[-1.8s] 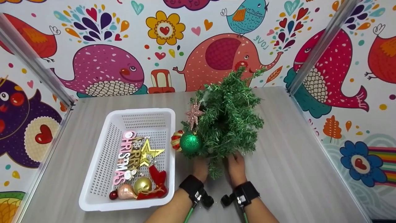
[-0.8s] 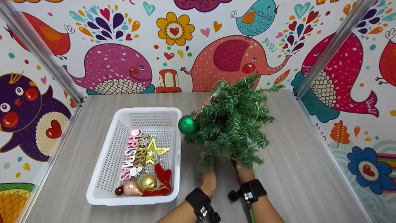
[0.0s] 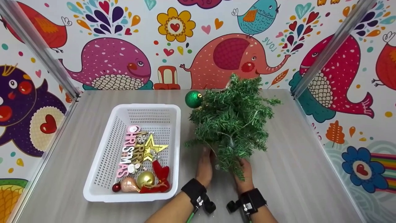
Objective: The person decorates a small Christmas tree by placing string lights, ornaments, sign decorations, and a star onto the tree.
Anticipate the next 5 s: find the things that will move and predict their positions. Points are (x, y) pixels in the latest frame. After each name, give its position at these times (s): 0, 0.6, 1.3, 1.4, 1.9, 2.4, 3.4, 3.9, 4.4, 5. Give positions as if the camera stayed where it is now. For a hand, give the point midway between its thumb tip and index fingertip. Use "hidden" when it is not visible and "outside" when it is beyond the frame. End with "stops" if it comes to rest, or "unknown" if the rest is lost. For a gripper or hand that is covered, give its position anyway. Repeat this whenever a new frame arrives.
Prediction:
gold ball ornament: (145, 180) (145, 180) (145, 180) (145, 180) (146, 176) (146, 171) (195, 157) (194, 156) (191, 159) (218, 190)
left hand: (206, 150) (215, 190) (157, 168) (154, 173) (147, 187) (147, 177) (204, 154) (203, 153) (200, 155) (224, 180)

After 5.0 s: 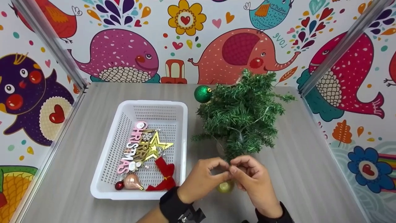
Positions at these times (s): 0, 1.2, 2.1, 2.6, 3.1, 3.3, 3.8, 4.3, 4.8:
gold ball ornament: (225, 185) (239, 140) (233, 160) (221, 143) stops
rose-gold teardrop ornament: (132, 182) (132, 182) (132, 182) (132, 182) (132, 182) (132, 182) (132, 182) (140, 183) (143, 177)
left hand: (233, 175) (238, 118) (235, 128) (226, 138) (167, 138) (153, 147) (139, 177) (136, 186) (138, 184)
right hand: (233, 168) (249, 118) (241, 128) (246, 132) (265, 167) (261, 174) (257, 176) (259, 178) (259, 179)

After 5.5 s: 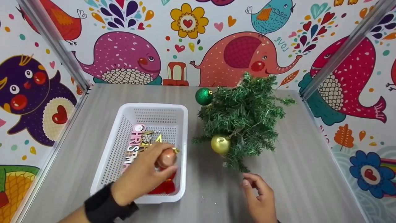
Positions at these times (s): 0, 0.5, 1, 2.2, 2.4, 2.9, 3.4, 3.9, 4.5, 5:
rose-gold teardrop ornament: (167, 157) (208, 183) (216, 195) (230, 179) (230, 177) (230, 180) (229, 173) stops
left hand: (176, 162) (215, 185) (222, 198) (232, 173) (230, 171) (229, 164) (229, 162) (227, 166) (170, 156) (139, 173)
right hand: (243, 180) (220, 181) (231, 185) (236, 173) (237, 171) (235, 166) (236, 164) (238, 166) (267, 169) (270, 171)

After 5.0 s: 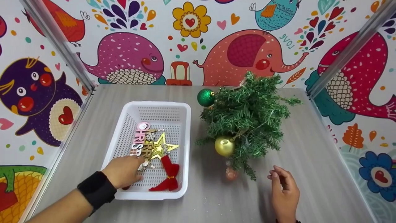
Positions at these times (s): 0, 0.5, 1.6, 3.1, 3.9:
small red ball ornament: (126, 187) hidden hidden (230, 181) (249, 187)
left hand: (142, 173) (129, 185) (155, 172) (231, 174) (248, 179)
right hand: (275, 173) (277, 175) (273, 177) (225, 183) (250, 177)

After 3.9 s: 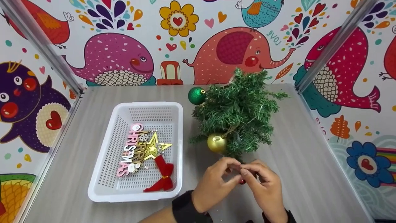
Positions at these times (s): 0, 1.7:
left hand: (241, 174) (241, 157)
right hand: (243, 172) (263, 152)

